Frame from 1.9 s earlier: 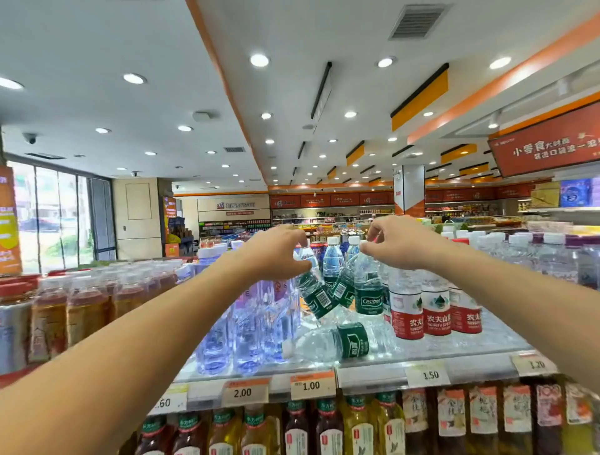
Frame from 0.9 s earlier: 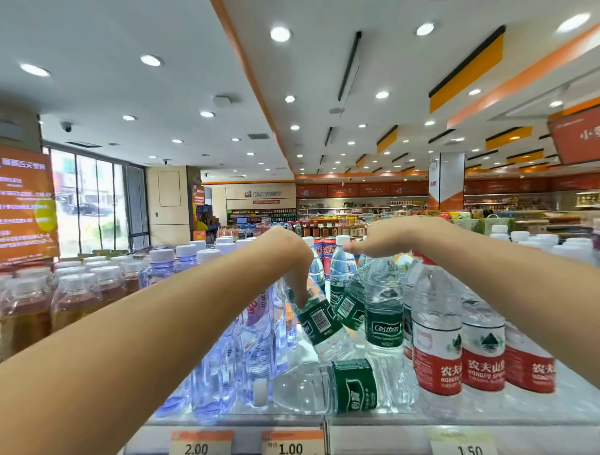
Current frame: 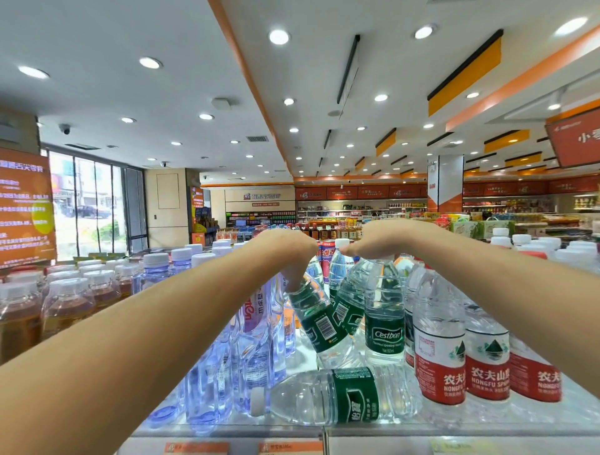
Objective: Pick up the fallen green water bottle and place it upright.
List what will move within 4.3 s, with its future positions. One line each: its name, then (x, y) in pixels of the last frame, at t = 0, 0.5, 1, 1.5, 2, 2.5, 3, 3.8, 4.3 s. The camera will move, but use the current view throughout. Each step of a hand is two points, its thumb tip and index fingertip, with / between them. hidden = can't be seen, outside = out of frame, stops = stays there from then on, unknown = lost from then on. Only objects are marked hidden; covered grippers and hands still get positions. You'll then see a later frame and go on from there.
green-label water bottle: (322, 324) (331, 316) (335, 314) (304, 306) (297, 300) (293, 284) (295, 286) (333, 291) (346, 279)
green-label water bottle: (351, 302) (353, 290) (340, 297) (326, 304) (318, 297) (318, 298) (318, 298) (302, 310) (302, 310)
left hand: (295, 291)/(295, 266) (328, 254)/(312, 258) (342, 257)/(332, 255) (316, 237)/(299, 238) (311, 230)/(293, 235) (307, 203)/(292, 209) (312, 204)/(299, 210) (353, 211)/(335, 218) (321, 235)/(295, 248)
right hand: (338, 248)/(368, 254) (355, 247)/(368, 258) (340, 256)/(339, 248) (313, 255)/(317, 251) (305, 252)/(312, 251) (298, 255)/(304, 253) (298, 258)/(300, 253) (325, 246)/(320, 234) (329, 244)/(355, 241)

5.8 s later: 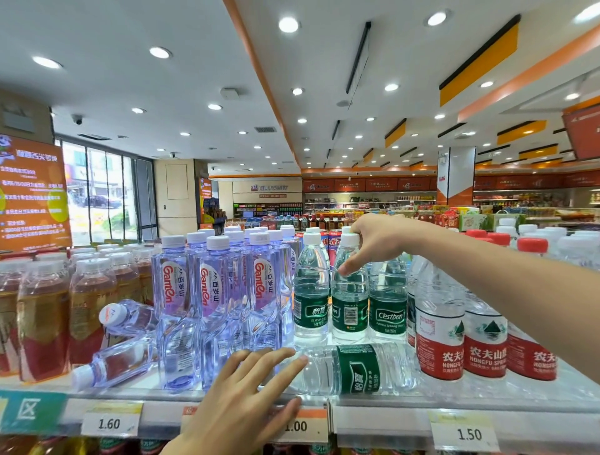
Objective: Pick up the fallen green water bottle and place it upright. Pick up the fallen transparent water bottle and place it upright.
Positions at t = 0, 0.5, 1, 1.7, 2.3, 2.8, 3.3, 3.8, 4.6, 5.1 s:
green-label water bottle: (345, 369) (345, 369) (325, 369) (316, 374) (306, 333) (296, 322) (281, 320) (279, 318) outside outside
left hand: (299, 402)/(303, 360) (298, 403)/(303, 359) (299, 400)/(298, 354) (301, 396)/(299, 351) (296, 357)/(301, 302) (279, 349)/(285, 301) (277, 347)/(279, 301) (278, 348)/(285, 298) (246, 349)/(259, 303) (71, 282)/(73, 257)
right hand: (335, 269)/(360, 253) (314, 263)/(322, 216) (314, 401)/(310, 341) (310, 394)/(303, 338) (300, 351)/(319, 300) (302, 288)/(336, 278) (281, 290)/(318, 280) (280, 340)/(311, 309) (304, 279)/(319, 251) (88, 234)/(96, 216)

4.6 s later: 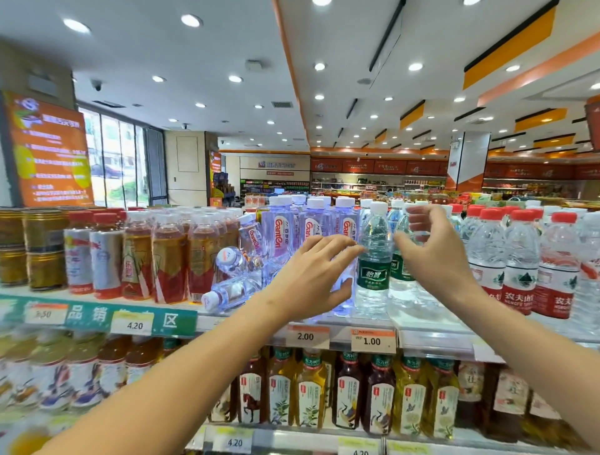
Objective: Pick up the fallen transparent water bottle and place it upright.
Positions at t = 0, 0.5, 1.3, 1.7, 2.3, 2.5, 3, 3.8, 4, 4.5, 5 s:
small clear Ganten water bottle: (235, 262) (235, 262) (235, 262) (238, 256) (235, 251) (236, 251) (229, 254) (236, 241) stops
left hand: (351, 279)/(358, 248) (228, 225)/(220, 207) (225, 269)/(230, 244) (231, 262)/(230, 247) (233, 251)/(229, 243) (233, 250)/(225, 241) (235, 230)/(222, 227) (239, 203)/(233, 204) (237, 201)/(230, 204) (236, 199)/(223, 204) (234, 199)/(229, 205)
right hand: (395, 231)/(406, 211) (266, 187)/(268, 175) (229, 194)/(237, 189) (237, 212)/(243, 203) (246, 221)/(249, 224) (251, 219)/(250, 219) (256, 213)/(256, 214) (254, 209)/(256, 204) (252, 210)/(252, 202) (253, 215)/(255, 209) (247, 216)/(251, 210)

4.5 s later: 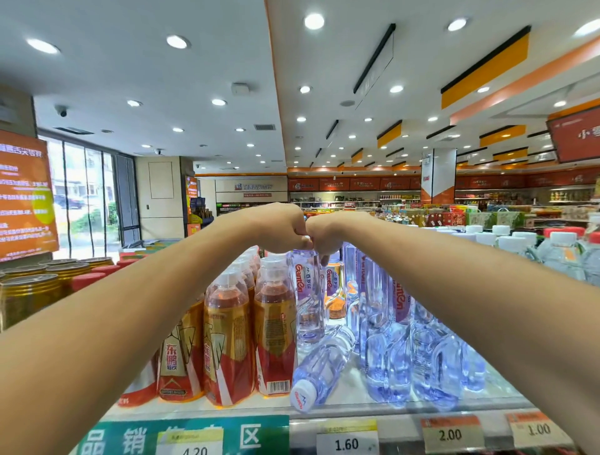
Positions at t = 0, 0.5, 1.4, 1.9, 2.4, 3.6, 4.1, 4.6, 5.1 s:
small clear Ganten water bottle: (323, 367) (323, 367) (323, 367) (316, 381) (326, 359) (340, 338) (335, 338) stops
small clear Ganten water bottle: (307, 293) (307, 293) (317, 274) (327, 283) (332, 275) (313, 313) (309, 316) stops
left hand: (313, 241)/(294, 248) (309, 241)/(297, 249) (324, 234)/(307, 244) (335, 231)/(322, 240) (340, 232)/(322, 241) (328, 258)/(307, 258) (321, 268)/(302, 262) (322, 265)/(306, 256) (284, 321)/(284, 288)
right hand: (318, 256)/(314, 248) (311, 258)/(308, 250) (320, 313)/(317, 314) (347, 378)/(302, 359) (326, 380)/(309, 332) (326, 343)/(340, 296) (321, 323)/(338, 287) (318, 321)/(337, 284) (318, 334)/(345, 283)

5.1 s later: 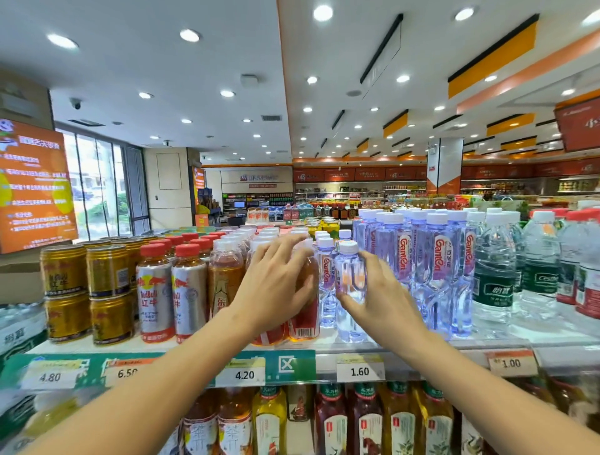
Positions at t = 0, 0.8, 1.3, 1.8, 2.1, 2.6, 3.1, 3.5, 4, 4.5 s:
small clear Ganten water bottle: (350, 292) (350, 290) (342, 294) (336, 294) (341, 291) (346, 287) stops
left hand: (312, 277)/(310, 253) (302, 343)/(296, 336) (296, 342)/(290, 341) (298, 342)/(289, 341) (298, 341)/(292, 340) (298, 341)/(293, 338) (298, 340)/(292, 340) stops
right hand: (337, 288)/(358, 250) (332, 283)/(364, 250) (329, 274)/(365, 248) (317, 280)/(356, 248) (332, 279)/(356, 259) (351, 267)/(358, 259) (363, 284)/(364, 255) (371, 302)/(358, 244) (373, 303)/(357, 248) (358, 304)/(358, 247)

